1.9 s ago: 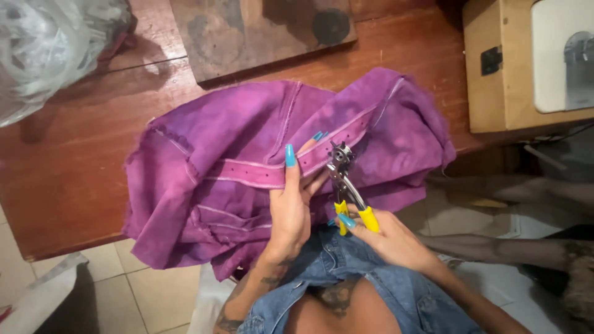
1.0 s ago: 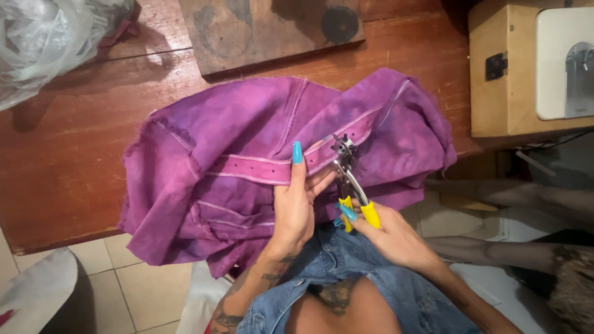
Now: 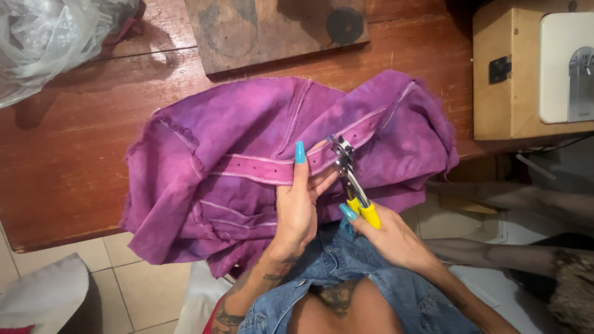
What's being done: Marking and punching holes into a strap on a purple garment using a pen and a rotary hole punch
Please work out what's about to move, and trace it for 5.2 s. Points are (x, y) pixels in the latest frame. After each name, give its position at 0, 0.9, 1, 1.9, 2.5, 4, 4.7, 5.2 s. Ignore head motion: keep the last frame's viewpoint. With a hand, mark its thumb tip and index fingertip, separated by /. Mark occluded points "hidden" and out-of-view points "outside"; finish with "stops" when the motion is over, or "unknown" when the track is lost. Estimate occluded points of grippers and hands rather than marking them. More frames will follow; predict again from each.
rotary hole punch with yellow handles: (350, 181) (368, 175) (369, 176) (363, 193) (371, 191) (340, 190) (336, 188) (336, 187)
left hand: (302, 153)/(306, 138) (387, 188)/(367, 185) (389, 189)/(368, 186) (391, 224)/(380, 229) (318, 149)/(332, 140) (296, 165)/(311, 152) (294, 165)/(304, 137) (293, 161)/(304, 135)
right hand: (349, 215)/(354, 224) (352, 244)/(355, 241) (351, 245)/(354, 241) (339, 241)/(339, 247) (367, 244)/(346, 219) (337, 234)/(330, 216) (330, 231)/(323, 226) (331, 228)/(332, 234)

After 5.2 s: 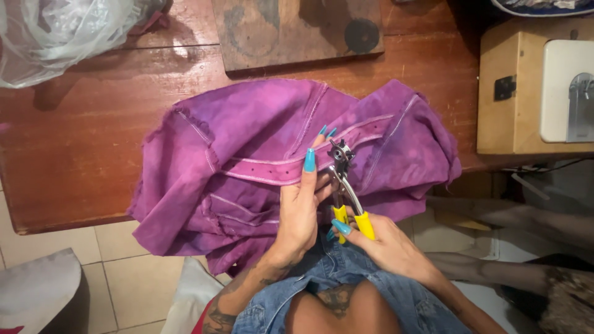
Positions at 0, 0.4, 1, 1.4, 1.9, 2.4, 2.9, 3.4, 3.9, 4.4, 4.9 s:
rotary hole punch with yellow handles: (345, 189) (346, 188) (346, 188) (348, 190) (351, 197) (360, 190) (358, 192) (362, 193) (349, 209) (322, 191) (326, 191)
left hand: (310, 160)/(320, 136) (312, 159)/(321, 135) (312, 159)/(322, 134) (315, 163)/(325, 137) (375, 213)/(363, 226) (386, 194)/(376, 219) (384, 203)/(363, 212) (375, 196)/(390, 184) (283, 164)/(298, 147) (273, 168)/(288, 145) (279, 169)/(296, 149)
right hand: (339, 228)/(339, 236) (341, 228)/(336, 233) (341, 228)/(346, 235) (342, 222)/(347, 241) (345, 242)/(353, 250) (343, 258)/(347, 246) (337, 247)/(338, 246) (359, 253)/(339, 235) (355, 262)/(334, 231) (331, 240)/(318, 214) (325, 242)/(311, 226)

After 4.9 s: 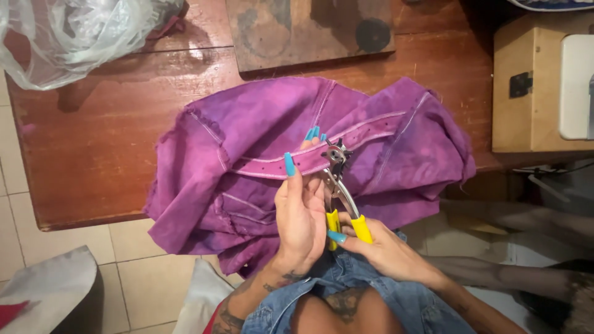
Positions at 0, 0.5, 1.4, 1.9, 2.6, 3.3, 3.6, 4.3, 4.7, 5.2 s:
rotary hole punch with yellow handles: (340, 190) (339, 190) (346, 202) (353, 195) (351, 196) (467, 176) (503, 112) (508, 37) (425, 177) (357, 196)
purple garment with strap: (305, 166) (304, 166) (302, 168) (302, 168) (302, 168) (302, 168) (314, 166) (331, 157) (332, 152) (333, 146)
left hand: (294, 167)/(311, 147) (293, 167)/(311, 146) (345, 213)/(372, 210) (383, 203)/(379, 231) (381, 214)/(367, 228) (275, 196)/(273, 184) (236, 151)/(216, 140) (245, 166)/(223, 159) (314, 153)/(299, 142) (316, 147)/(309, 136)
right hand: (339, 240)/(325, 225) (339, 240)/(326, 233) (337, 252)/(341, 248) (349, 269)/(344, 254) (336, 248)/(337, 235) (433, 214)/(416, 209) (450, 138)/(442, 113) (472, 66)/(463, 47) (412, 214)/(390, 199) (372, 240)/(348, 230)

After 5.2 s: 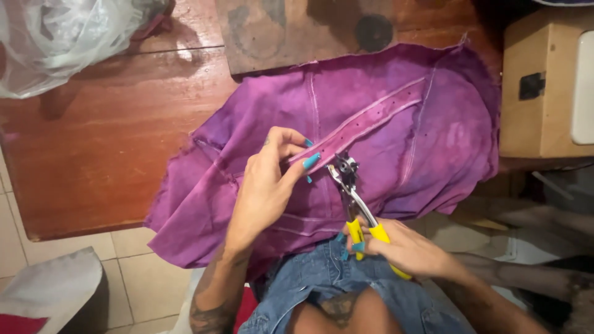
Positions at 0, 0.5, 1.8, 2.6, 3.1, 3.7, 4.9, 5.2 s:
rotary hole punch with yellow handles: (355, 202) (349, 189) (343, 188) (350, 189) (354, 195) (357, 190) (340, 209) (346, 207)
purple garment with strap: (329, 153) (320, 158) (319, 158) (321, 163) (321, 163) (321, 163) (316, 169) (319, 165)
left hand: (311, 159)/(303, 147) (301, 162)/(295, 149) (293, 166)/(293, 143) (335, 224)/(324, 217) (374, 190)/(371, 227) (384, 193)/(366, 208) (265, 185)/(283, 157) (262, 190)/(271, 160)
right hand: (370, 250)/(345, 237) (359, 233)/(348, 229) (342, 229)/(347, 233) (347, 220)/(357, 243) (355, 235)/(363, 250) (344, 241)/(345, 232) (338, 262)/(321, 251) (340, 253)/(323, 245)

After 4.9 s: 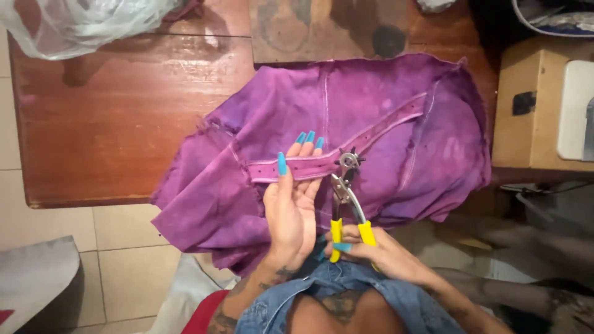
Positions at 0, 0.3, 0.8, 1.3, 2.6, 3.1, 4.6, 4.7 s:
rotary hole punch with yellow handles: (346, 199) (352, 198) (335, 194) (332, 194) (330, 191) (330, 192) (343, 197) (342, 198)
left hand: (283, 164)/(299, 142) (277, 170)/(287, 144) (276, 173)/(285, 147) (285, 171)/(294, 145) (277, 169)/(289, 144) (278, 170)/(290, 145) (364, 224)/(362, 233) (365, 223)/(362, 231)
right hand: (341, 249)/(324, 240) (344, 240)/(326, 234) (334, 238)/(321, 225) (333, 233)/(324, 226) (331, 230)/(333, 235) (332, 232)/(333, 232) (331, 261)/(336, 251) (332, 257)/(327, 233)

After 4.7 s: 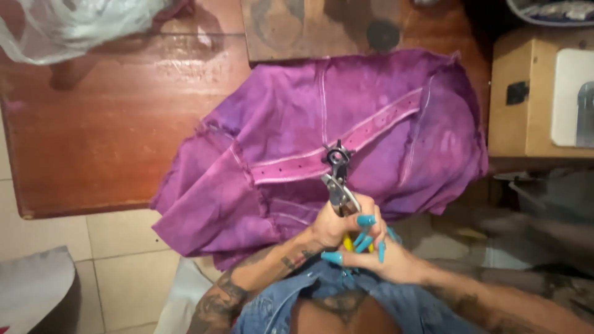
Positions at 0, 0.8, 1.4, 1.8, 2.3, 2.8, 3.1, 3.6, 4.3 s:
rotary hole punch with yellow handles: (343, 197) (337, 202) (320, 196) (319, 198) (320, 197) (320, 196) (320, 196) (320, 194) (331, 198)
left hand: (368, 220)/(365, 229) (268, 178)/(277, 155) (270, 180)/(277, 153) (271, 177)/(278, 150) (273, 177)/(280, 150) (273, 176)/(281, 149) (273, 173)/(282, 146) (274, 175)/(281, 148) (317, 217)/(328, 203)
right hand: (336, 256)/(329, 232) (345, 253)/(323, 236) (327, 242)/(314, 229) (326, 243)/(318, 238) (325, 242)/(322, 240) (327, 242)/(325, 241) (326, 241)/(327, 241) (328, 239)/(326, 240) (332, 257)/(336, 255)

